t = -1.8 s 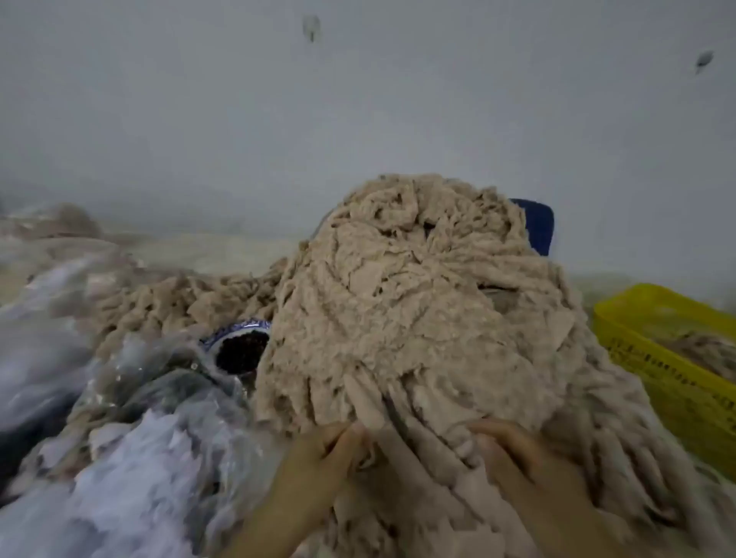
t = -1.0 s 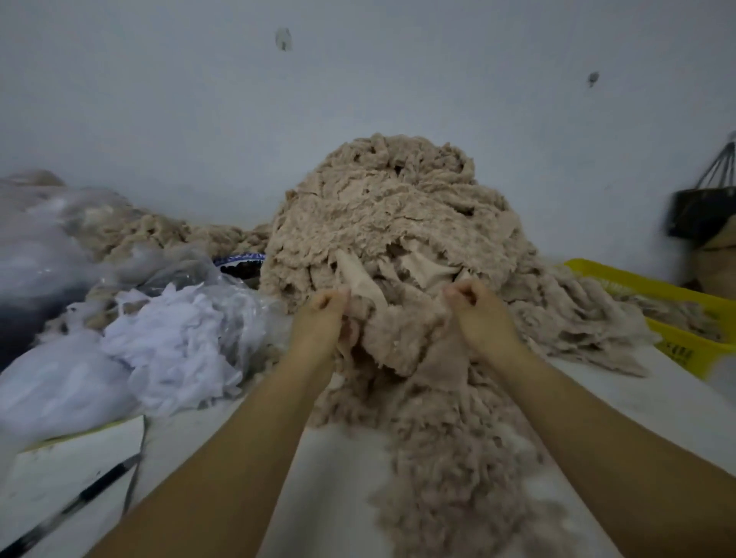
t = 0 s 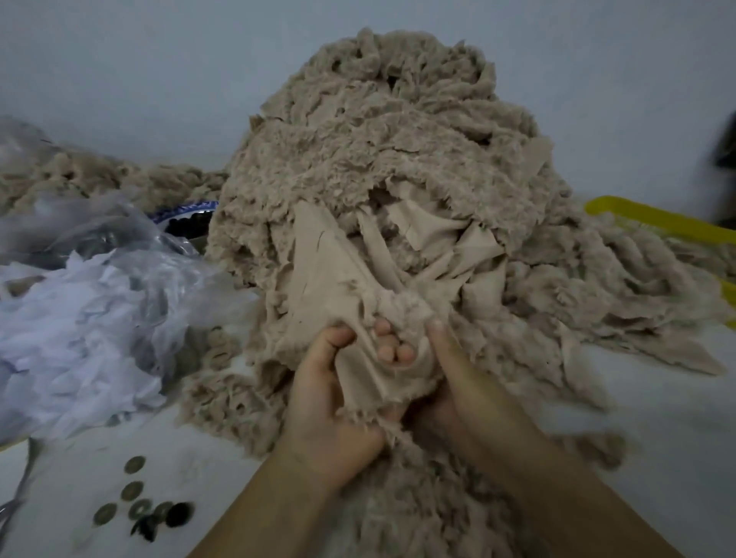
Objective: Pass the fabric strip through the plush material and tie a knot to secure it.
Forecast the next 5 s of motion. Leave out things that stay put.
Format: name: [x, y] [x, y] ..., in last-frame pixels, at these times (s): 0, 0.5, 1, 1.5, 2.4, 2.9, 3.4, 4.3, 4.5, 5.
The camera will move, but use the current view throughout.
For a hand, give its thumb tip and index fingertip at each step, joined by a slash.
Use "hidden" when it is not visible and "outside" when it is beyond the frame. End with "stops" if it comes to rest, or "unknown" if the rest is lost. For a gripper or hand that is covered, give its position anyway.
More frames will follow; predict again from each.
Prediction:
beige plush fabric piece: [374, 334] [407, 333] [409, 327] [406, 347] [424, 354] [384, 381] [376, 356] [364, 359] [385, 344] [370, 366]
left hand: [371, 323]/[394, 334] [410, 314]/[430, 335] [259, 295]/[311, 299] [352, 282]/[370, 288] [383, 284]/[412, 303] [386, 318]/[407, 326] [373, 299]/[397, 310] [348, 282]/[372, 286] [396, 316]/[418, 332] [354, 274]/[393, 294]
right hand: [421, 318]/[379, 336] [434, 286]/[412, 284] [477, 284]/[447, 285] [458, 291]/[432, 290] [492, 286]/[477, 302] [521, 264]/[502, 300] [382, 334]/[414, 385] [461, 258]/[478, 283] [376, 262]/[395, 292] [366, 335]/[384, 373]

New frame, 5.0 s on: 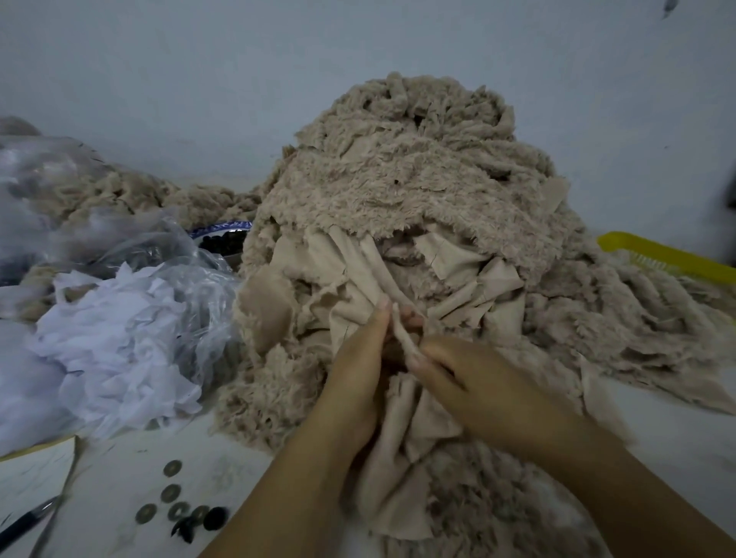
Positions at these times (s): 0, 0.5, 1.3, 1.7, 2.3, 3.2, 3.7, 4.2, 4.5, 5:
beige plush fabric piece: [403, 385] [400, 338] [417, 343] [432, 336] [435, 340] [425, 335] [438, 360] [434, 354] [444, 363] [461, 364]
left hand: [388, 298]/[424, 318] [340, 305]/[354, 293] [362, 309]/[386, 304] [295, 313]/[311, 331] [315, 308]/[344, 305] [453, 353]/[462, 351] [400, 337]/[413, 323] [377, 306]/[389, 290] [307, 299]/[328, 283] [379, 309]/[398, 369]
right hand: [402, 355]/[418, 392] [481, 366]/[504, 391] [480, 291]/[474, 322] [546, 284]/[541, 304] [520, 316]/[526, 303] [478, 306]/[446, 335] [518, 290]/[512, 302] [458, 314]/[441, 326] [541, 302]/[534, 322] [550, 309]/[526, 304]

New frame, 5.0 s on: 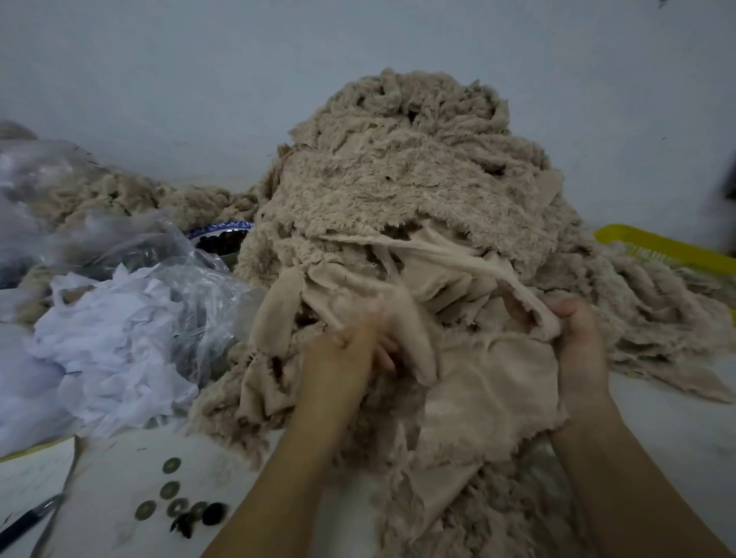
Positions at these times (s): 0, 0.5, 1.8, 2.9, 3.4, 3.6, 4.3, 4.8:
beige plush fabric piece: [454, 357] [437, 355] [412, 321] [429, 345] [439, 340] [432, 340] [425, 334] [390, 353]
left hand: [372, 304]/[393, 363] [362, 274]/[371, 266] [300, 324]/[277, 287] [393, 323]/[399, 315] [448, 332]/[458, 321] [409, 319]/[405, 339] [322, 281]/[339, 293] [345, 292]/[372, 300]
right hand: [541, 300]/[517, 296] [482, 312]/[467, 336] [537, 287]/[522, 303] [474, 293]/[430, 295] [472, 291]/[429, 290] [478, 289]/[445, 284] [542, 292]/[534, 284] [496, 288]/[493, 270]

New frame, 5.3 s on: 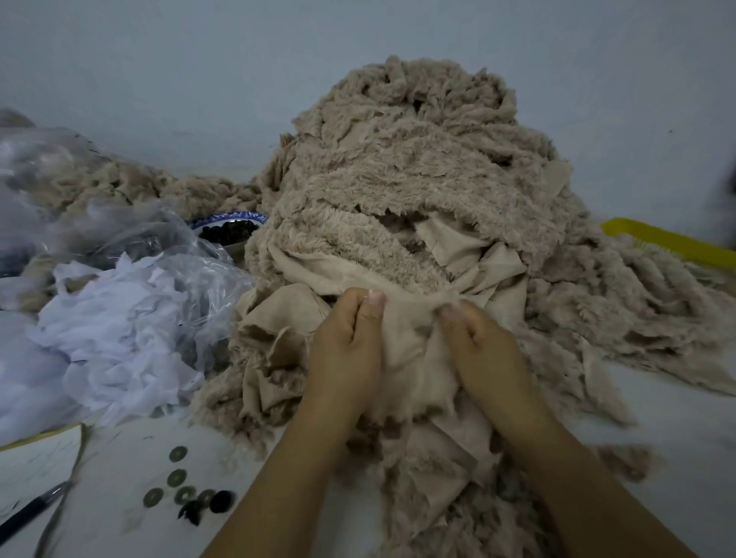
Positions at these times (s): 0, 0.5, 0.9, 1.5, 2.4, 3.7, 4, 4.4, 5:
beige plush fabric piece: [408, 345] [443, 349] [396, 339] [428, 345] [429, 339] [391, 329] [434, 328] [448, 329] [442, 334]
left hand: [365, 284]/[381, 321] [443, 325]/[425, 298] [358, 308]/[378, 293] [366, 307]/[383, 329] [357, 299]/[370, 277] [341, 265]/[389, 265] [400, 245]/[427, 248] [436, 300]/[460, 310] [373, 299]/[366, 293]
right hand: [446, 298]/[442, 328] [476, 283]/[469, 286] [427, 329]/[426, 343] [539, 271]/[503, 319] [522, 274]/[501, 273] [390, 355]/[388, 316] [455, 305]/[435, 319] [484, 282]/[436, 294] [514, 274]/[463, 285]

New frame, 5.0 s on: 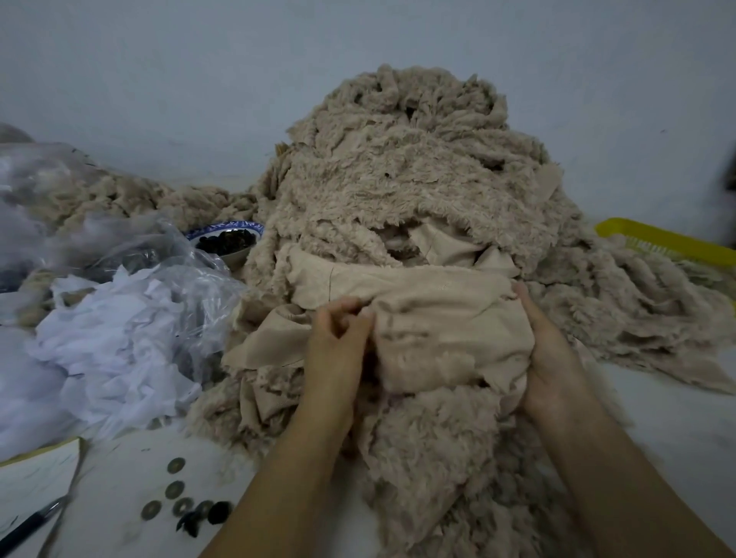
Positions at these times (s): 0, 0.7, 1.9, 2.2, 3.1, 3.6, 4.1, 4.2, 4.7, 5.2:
beige plush fabric piece: [437, 339] [405, 347] [421, 350] [388, 351] [417, 339] [428, 344] [443, 345] [442, 344] [415, 353] [430, 348]
left hand: [368, 306]/[361, 300] [304, 286]/[315, 316] [316, 293]/[317, 278] [331, 304]/[327, 265] [313, 327]/[321, 291] [341, 297]/[374, 320] [387, 306]/[392, 322] [359, 296]/[370, 310] [428, 335]/[436, 314] [355, 299]/[339, 349]
right hand: [506, 278]/[457, 290] [481, 316]/[463, 329] [516, 312]/[502, 306] [431, 348]/[409, 300] [526, 298]/[526, 325] [503, 298]/[485, 298] [518, 290]/[495, 291] [509, 298]/[488, 303] [418, 314]/[407, 334] [541, 272]/[548, 317]

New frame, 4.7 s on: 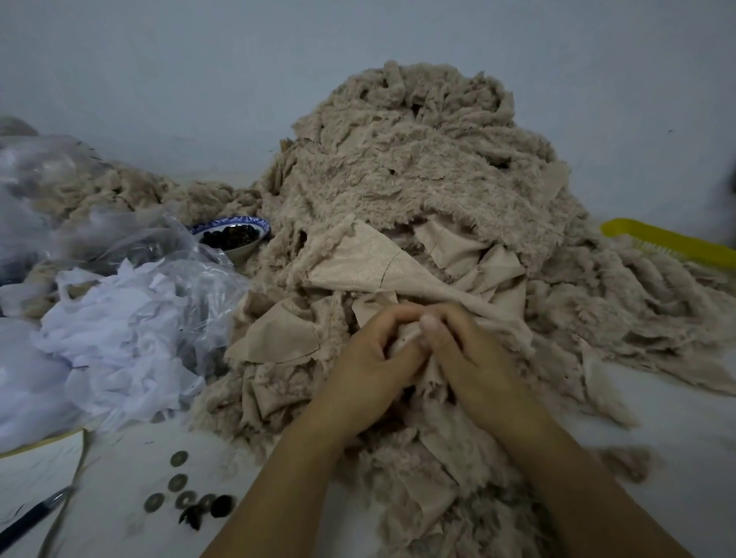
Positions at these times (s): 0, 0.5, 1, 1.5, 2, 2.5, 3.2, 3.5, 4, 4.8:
beige plush fabric piece: [420, 351] [434, 346] [446, 347] [404, 355] [401, 349] [420, 349] [410, 356] [411, 360] [392, 366] [437, 362]
left hand: [433, 333]/[442, 312] [359, 296]/[343, 346] [409, 324]/[396, 351] [319, 286]/[333, 301] [367, 293]/[370, 318] [414, 316]/[407, 316] [414, 308]/[400, 323] [397, 314]/[409, 342] [323, 296]/[347, 292] [411, 363]/[380, 392]
right hand: [423, 312]/[411, 332] [548, 271]/[555, 317] [542, 268]/[520, 304] [451, 319]/[452, 345] [429, 346]/[430, 349] [464, 303]/[442, 323] [428, 339]/[436, 358] [437, 315]/[435, 345] [434, 347]/[458, 358] [493, 304]/[494, 319]

